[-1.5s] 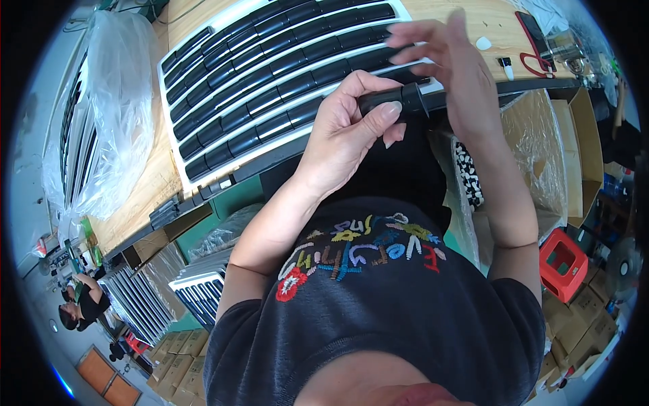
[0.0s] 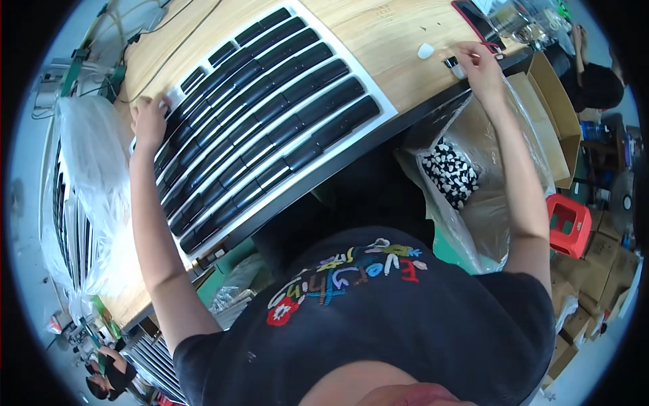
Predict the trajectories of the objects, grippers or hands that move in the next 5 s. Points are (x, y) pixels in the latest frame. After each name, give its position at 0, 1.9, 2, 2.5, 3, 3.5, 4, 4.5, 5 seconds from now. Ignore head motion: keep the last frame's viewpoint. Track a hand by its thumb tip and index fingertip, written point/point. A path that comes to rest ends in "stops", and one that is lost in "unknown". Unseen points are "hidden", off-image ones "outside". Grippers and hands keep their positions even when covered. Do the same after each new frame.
glossy black tube: (275, 18) (275, 18) (275, 18) (275, 18) (275, 18) (275, 18) (257, 30) (239, 41) (239, 41)
glossy black tube: (165, 104) (249, 162) (247, 163) (284, 183) (277, 163) (302, 2) (278, 14) (248, 34) (248, 34)
glossy black tube: hidden (141, 150) (141, 150) (141, 150) (141, 150) (156, 125) (150, 125) (148, 118) (193, 146)
small black brush head with white bristles: (454, 67) (272, 141) (272, 140) (319, 169) hidden hidden hidden hidden hidden
left hand: (161, 107)/(163, 96) (243, 150)/(264, 137) (240, 151)/(262, 137) (284, 168)/(295, 151) (274, 153)/(279, 148) (147, 128)/(159, 113) (153, 132)/(158, 118) (160, 114)/(153, 109) (212, 135)/(201, 127)
right hand: (458, 50)/(458, 43) (283, 149)/(298, 146) (282, 148)/(297, 145) (287, 96)/(282, 129) (264, 102)/(257, 121) outside (291, 4)/(308, 5) (422, 42)/(424, 34) (293, 21)/(291, 11)

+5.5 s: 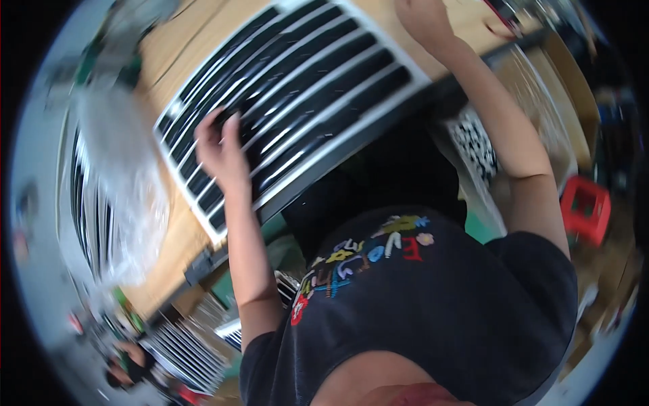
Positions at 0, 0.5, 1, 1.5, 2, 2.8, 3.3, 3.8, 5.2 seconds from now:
glossy black tube: (223, 122) (361, 88) (317, 115) (314, 116) (355, 92) (399, 68) (371, 76) (401, 65) (410, 45)
handful of black and white brush heads: hidden hidden hidden (425, 133) (474, 125) (431, 14) stops
left hand: (231, 116)/(220, 109) (366, 91)/(359, 76) (355, 98)/(352, 83) (354, 98)/(350, 82) (366, 91)/(370, 76) (391, 84)/(389, 68) (376, 77)/(358, 71) (393, 79)/(370, 59) (398, 93)/(395, 80)
right hand: outside (455, 153)/(468, 141) (404, 146)/(422, 126) (403, 148)/(414, 135) (463, 132)/(469, 122) (431, 29)/(422, 8) (424, 25)/(422, 13) (388, 79)/(386, 60) (422, 44)/(409, 34)

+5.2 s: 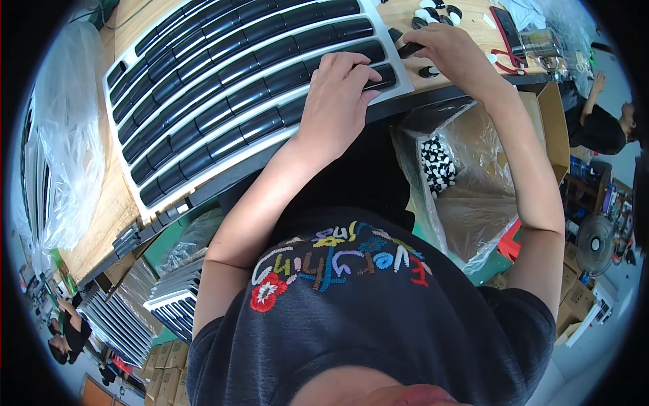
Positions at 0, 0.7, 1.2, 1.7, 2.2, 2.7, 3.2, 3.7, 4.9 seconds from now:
glossy black tube: (410, 49) (331, 60) outside hidden hidden hidden hidden hidden hidden
glossy black tube: (117, 73) (117, 73) (117, 73) (118, 74) (335, 66) (454, 69) (433, 72) (434, 64) (449, 54)
left hand: (374, 93)/(375, 78) (276, 41)/(311, 31) (138, 61)/(139, 49) (113, 82)/(118, 71) (336, 68)/(337, 47) (396, 71)/(398, 53) (389, 76)/(392, 63) (387, 76)/(391, 62) (413, 66)/(409, 54)
right hand: (418, 50)/(408, 35) (353, 51)/(339, 42) outside outside (425, 87)/(427, 71) (464, 70)/(460, 53) (441, 73)/(435, 56) (437, 64)/(433, 50) (452, 56)/(449, 41)

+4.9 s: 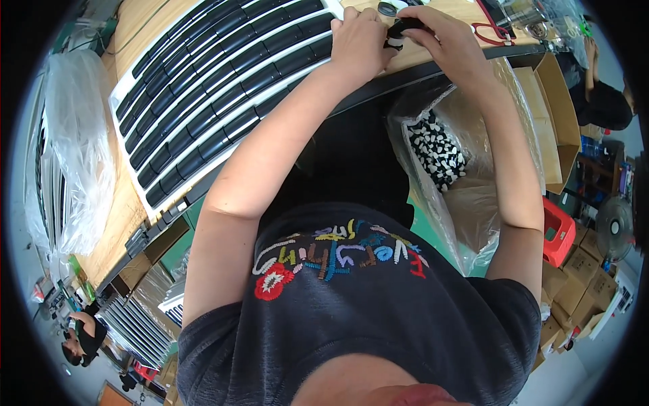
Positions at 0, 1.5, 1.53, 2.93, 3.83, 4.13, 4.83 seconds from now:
glossy black tube: (406, 26) (396, 35) (402, 35) outside outside stops
left hand: (390, 50)/(385, 40) (401, 48)/(402, 36) (397, 49)/(396, 36) (198, 110)/(187, 86) (54, 85)/(59, 72) (48, 98)/(47, 97) (216, 31)/(217, 25)
right hand: (416, 29)/(410, 16) (405, 40)/(399, 28) (403, 40)/(395, 28) outside (439, 47)/(431, 33) (452, 55)/(449, 43) (403, 15)/(405, 1)

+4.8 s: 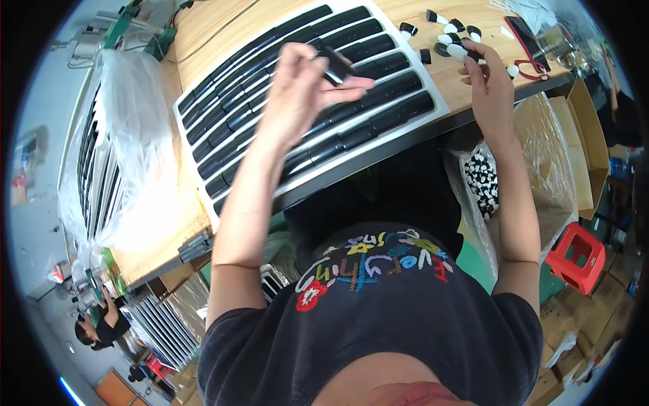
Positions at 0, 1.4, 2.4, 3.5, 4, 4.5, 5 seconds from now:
white tray full of black tubes: (304, 101) (304, 101) (304, 101) (314, 102) (320, 98) (307, 90) (274, 136)
glossy black tube: (333, 63) (348, 104) (359, 135) hidden hidden hidden hidden
left hand: (317, 57)/(316, 51) (362, 106)/(364, 101) (366, 134)/(376, 122) (234, 56)/(224, 50) (249, 47)/(241, 40) (262, 39)/(239, 40) (202, 75)/(181, 83)
right hand: (470, 60)/(470, 47) (380, 111)/(379, 100) (320, 58)/(317, 121) outside/(373, 4) (351, 165)/(339, 165) (336, 126)/(331, 123) (364, 137)/(353, 117)

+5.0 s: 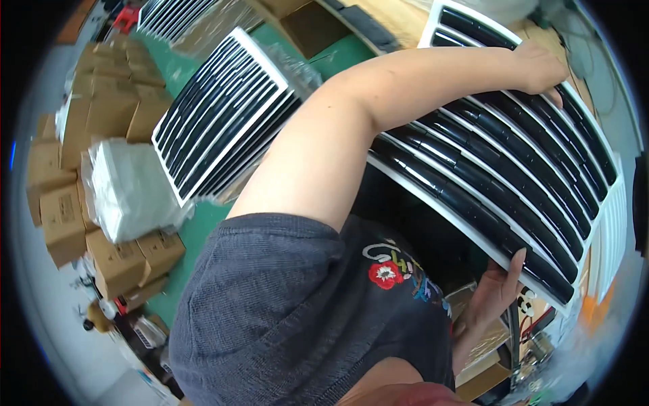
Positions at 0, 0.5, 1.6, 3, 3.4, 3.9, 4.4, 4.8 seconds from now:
white tray full of black tubes: (507, 162) (262, 115) (250, 124) (232, 133) (202, 107) stops
left hand: (560, 111)/(551, 79) (217, 10)/(189, 9) (198, 86)/(188, 87) (172, 188)/(176, 190) (173, 152)/(168, 147) outside outside outside
right hand: (525, 257)/(526, 240) (292, 131)/(286, 123) (273, 150)/(270, 160) (309, 86)/(313, 84) (324, 97)/(323, 95) (551, 33)/(547, 28) outside/(550, 7) outside/(558, 6)

